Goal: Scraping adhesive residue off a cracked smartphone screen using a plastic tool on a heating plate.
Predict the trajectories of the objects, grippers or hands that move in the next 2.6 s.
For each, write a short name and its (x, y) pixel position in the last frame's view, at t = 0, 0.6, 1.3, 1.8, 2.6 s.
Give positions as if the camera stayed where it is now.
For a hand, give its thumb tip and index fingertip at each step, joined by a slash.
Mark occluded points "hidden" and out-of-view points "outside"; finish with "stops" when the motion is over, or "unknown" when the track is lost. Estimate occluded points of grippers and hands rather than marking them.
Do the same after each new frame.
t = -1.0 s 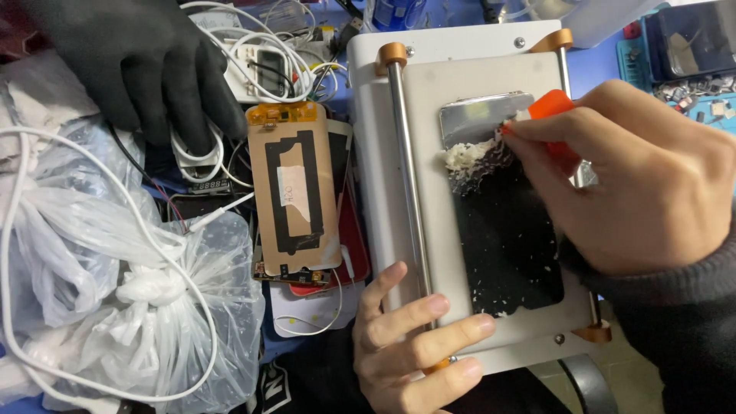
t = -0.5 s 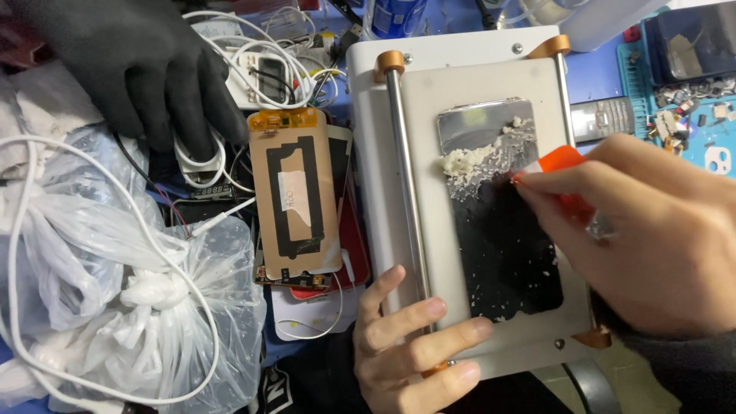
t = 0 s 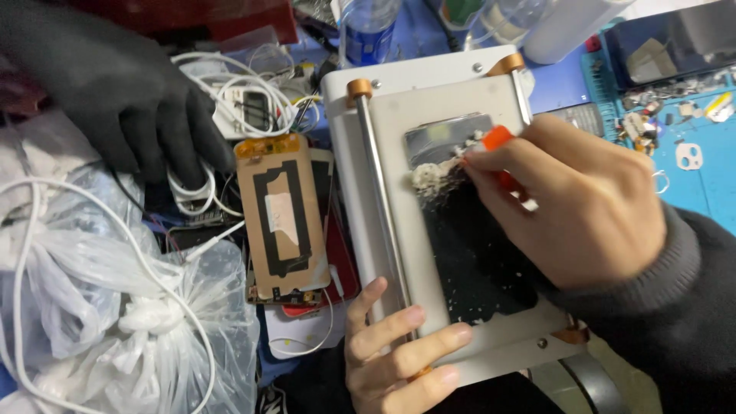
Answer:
orange plastic scraper: (500, 151) (529, 172) (508, 177) (530, 176) (496, 189)
left hand: (458, 384)/(448, 365) (442, 371)/(446, 352) (446, 376)/(445, 360) (450, 382)/(442, 362) (451, 387)/(444, 366)
right hand: (476, 177)/(483, 162) (505, 204)/(516, 187) (493, 210)/(496, 187) (499, 206)/(499, 183) (477, 217)/(473, 193)

